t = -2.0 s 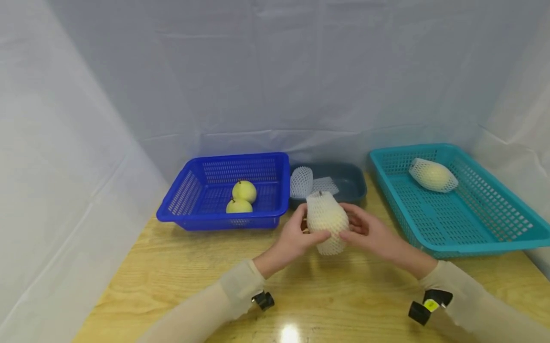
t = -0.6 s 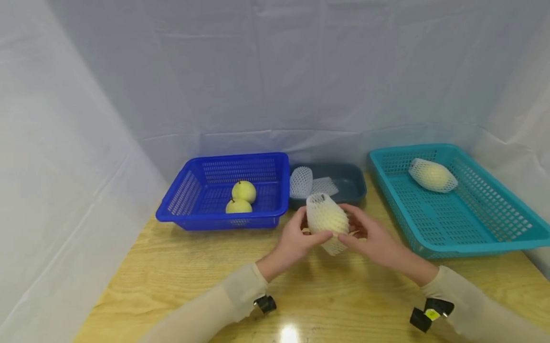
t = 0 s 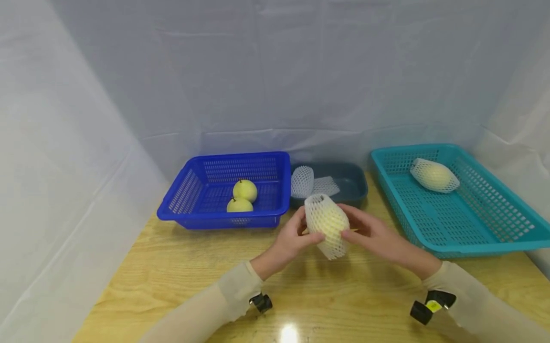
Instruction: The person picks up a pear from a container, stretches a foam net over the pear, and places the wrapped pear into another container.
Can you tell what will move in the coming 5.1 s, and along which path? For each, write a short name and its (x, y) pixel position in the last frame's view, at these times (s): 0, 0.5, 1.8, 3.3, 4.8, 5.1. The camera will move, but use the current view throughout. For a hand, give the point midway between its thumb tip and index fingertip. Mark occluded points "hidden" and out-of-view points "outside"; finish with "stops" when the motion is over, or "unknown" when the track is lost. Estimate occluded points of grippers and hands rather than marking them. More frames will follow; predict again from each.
yellow pear in white foam net: (328, 223) (330, 223) (331, 229) (342, 234) (420, 175) (415, 172)
left hand: (313, 215) (316, 216) (321, 226) (332, 231) (413, 240) (413, 240)
right hand: (328, 216) (330, 217) (328, 221) (330, 229) (405, 175) (403, 172)

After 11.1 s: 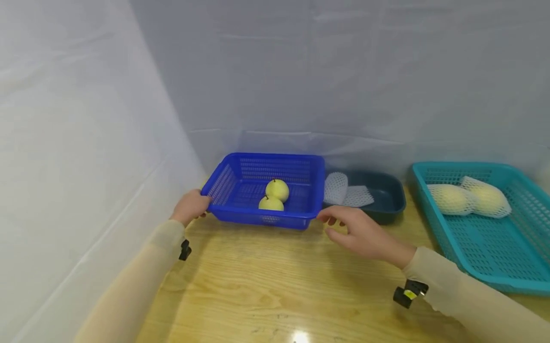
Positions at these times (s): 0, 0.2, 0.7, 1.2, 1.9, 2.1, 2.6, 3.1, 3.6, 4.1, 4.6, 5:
yellow pear: (277, 191) (277, 191) (277, 191) (277, 191) (275, 191) (276, 190) (280, 191) (285, 194) (288, 196) (289, 194) (293, 187) (305, 188)
right hand: (313, 222) (302, 212) (280, 195) (272, 197) (268, 190) (269, 182) (271, 187) (274, 190) (278, 194) (277, 192) (281, 185) (291, 187)

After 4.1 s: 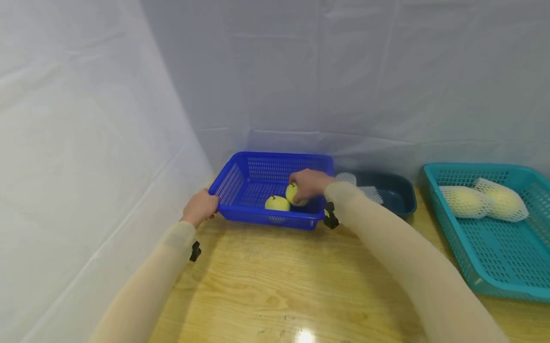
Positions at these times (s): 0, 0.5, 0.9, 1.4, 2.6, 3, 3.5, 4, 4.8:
yellow pear: (297, 193) (300, 187) (313, 188) (343, 208) (391, 253) (385, 265) (375, 268) (370, 266) (368, 267)
left hand: (210, 200) (211, 200) (211, 200) (211, 200) (208, 196) (215, 187) (263, 192) (315, 218) (320, 233)
right hand: (284, 192) (288, 185) (299, 187) (327, 204) (369, 243) (365, 253) (355, 256) (352, 253) (371, 226)

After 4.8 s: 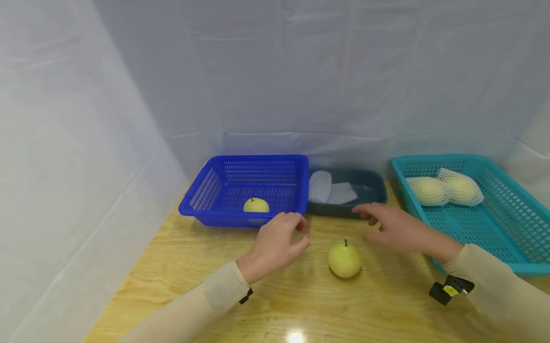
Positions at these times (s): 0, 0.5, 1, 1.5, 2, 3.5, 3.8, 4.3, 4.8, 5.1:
white foam net sleeve: (320, 186) (320, 186) (317, 186) (319, 186) (324, 184) (335, 220) (333, 230) (340, 236) (350, 246) (350, 245)
left hand: (299, 231) (297, 234) (297, 237) (297, 238) (296, 239) (318, 212) (319, 211) (325, 227) (334, 238) (327, 237)
right hand: (346, 221) (324, 194) (308, 187) (313, 194) (321, 184) (335, 233) (332, 247) (341, 227) (341, 218) (346, 217)

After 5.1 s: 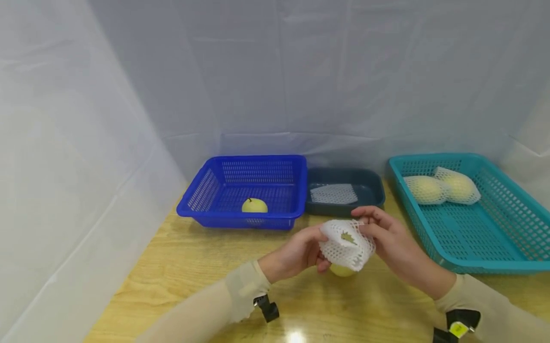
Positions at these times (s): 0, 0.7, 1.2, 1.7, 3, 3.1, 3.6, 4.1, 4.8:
yellow pear: (343, 268) (343, 268) (343, 268) (343, 268) (343, 268) (343, 268) (343, 260) (346, 260) (348, 256)
white foam net sleeve: (346, 245) (352, 268) (346, 251) (345, 251) (341, 250) (338, 249) (340, 250) (343, 250) (347, 248)
right hand: (344, 217) (334, 231) (340, 224) (340, 229) (343, 236) (345, 237) (342, 241) (347, 253) (354, 241)

